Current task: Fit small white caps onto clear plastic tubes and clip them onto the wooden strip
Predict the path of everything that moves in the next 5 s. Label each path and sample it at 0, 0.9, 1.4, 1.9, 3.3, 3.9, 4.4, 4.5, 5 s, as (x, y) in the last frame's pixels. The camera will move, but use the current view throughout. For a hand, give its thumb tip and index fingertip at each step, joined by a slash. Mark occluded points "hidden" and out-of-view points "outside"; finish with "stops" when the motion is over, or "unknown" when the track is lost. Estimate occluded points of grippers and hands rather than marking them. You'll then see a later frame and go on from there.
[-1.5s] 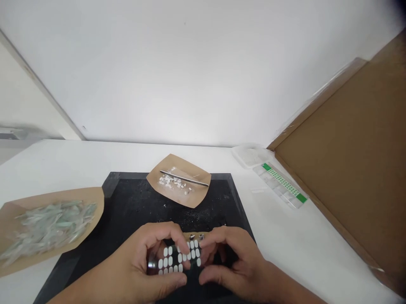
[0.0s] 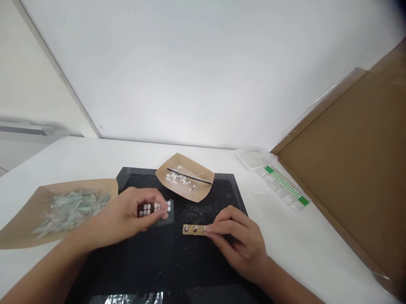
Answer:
clear sheet of white oval tabs: (155, 214) (146, 218) stops
left hand: (167, 212)/(165, 215) (185, 236)/(189, 223) (189, 235)/(192, 231) (188, 233)/(193, 237) (193, 236)/(192, 241) (191, 235)/(192, 241) (192, 235)/(194, 241) (191, 235)/(193, 240) (192, 237)/(190, 237)
right hand: (211, 230)/(206, 229) (204, 226)/(201, 227) (200, 227)/(197, 229) (193, 228)/(190, 232) (193, 229)/(191, 233) (191, 231)/(192, 235) (190, 232)/(193, 239) (191, 231)/(195, 240) (193, 238)/(197, 238)

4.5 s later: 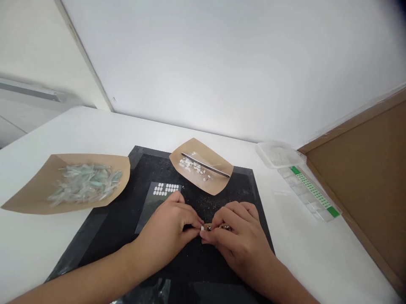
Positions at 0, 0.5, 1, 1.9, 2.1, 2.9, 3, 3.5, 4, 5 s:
clear sheet of white oval tabs: (157, 204) (157, 204) (164, 209) (166, 210) (167, 210) (168, 210) (168, 211) (172, 213) (172, 221) (161, 213)
left hand: (206, 230)/(207, 236) (206, 232)/(204, 231) (167, 193)/(161, 190) (167, 192)/(165, 197) (167, 192)/(161, 199) (169, 190)/(161, 197) (169, 191)/(161, 198) (170, 193)/(168, 198) (185, 194)/(188, 194) (208, 221)/(213, 229)
right hand: (208, 227)/(211, 238) (211, 238)/(215, 237) (237, 217)/(223, 208) (233, 220)/(224, 217) (233, 219)/(225, 216) (231, 217)/(225, 214) (230, 217)/(225, 215) (228, 218)/(222, 216) (225, 222)/(221, 215) (215, 225)/(217, 230)

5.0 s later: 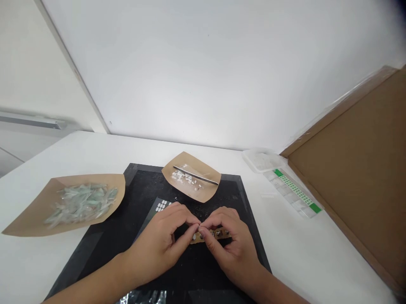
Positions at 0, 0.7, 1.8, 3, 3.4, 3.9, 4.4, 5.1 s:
small white oval tab: (200, 225) (210, 221) (213, 220) (215, 219) (212, 220) (204, 235) stops
left hand: (196, 224)/(200, 232) (200, 241)/(206, 230) (201, 236)/(208, 236) (199, 236)/(204, 237) stops
right hand: (203, 228)/(204, 232) (215, 221)/(217, 227) (218, 220)/(220, 226) (219, 219)/(220, 221) (216, 220)/(217, 222) (211, 233)/(211, 236) stops

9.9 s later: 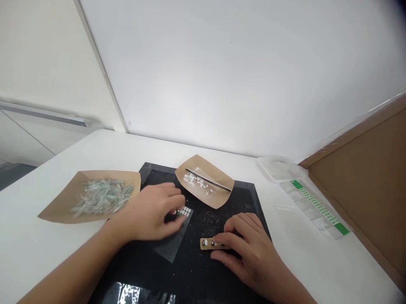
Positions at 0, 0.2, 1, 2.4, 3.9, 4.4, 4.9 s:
clear sheet of white oval tabs: (173, 233) (170, 231) (171, 231) (171, 224) stops
left hand: (183, 216)/(177, 216) (171, 212)/(170, 212) (172, 210)/(167, 219) (220, 239)/(217, 242) (227, 251)/(229, 239) (225, 245)/(226, 246) (225, 243)/(225, 246)
right hand: (216, 248)/(219, 243) (220, 244)/(221, 245) (224, 240)/(223, 244) (227, 250)/(226, 245) (238, 245)/(238, 248) (235, 245)/(232, 246) (234, 243)/(232, 244)

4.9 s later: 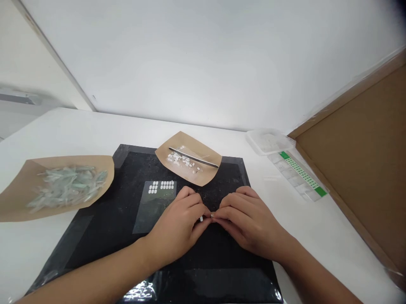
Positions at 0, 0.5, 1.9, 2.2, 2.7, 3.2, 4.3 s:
left hand: (211, 217)/(211, 220) (212, 217)/(212, 219) (212, 219)/(212, 221) (210, 218)/(212, 222) (210, 219)/(212, 222) (193, 212)/(194, 205) (156, 191)/(152, 195)
right hand: (219, 217)/(218, 218) (220, 216)/(217, 217) (217, 219)/(213, 216) (219, 221)/(214, 220) (220, 221)/(213, 218) (228, 217)/(219, 215) (229, 217)/(222, 216)

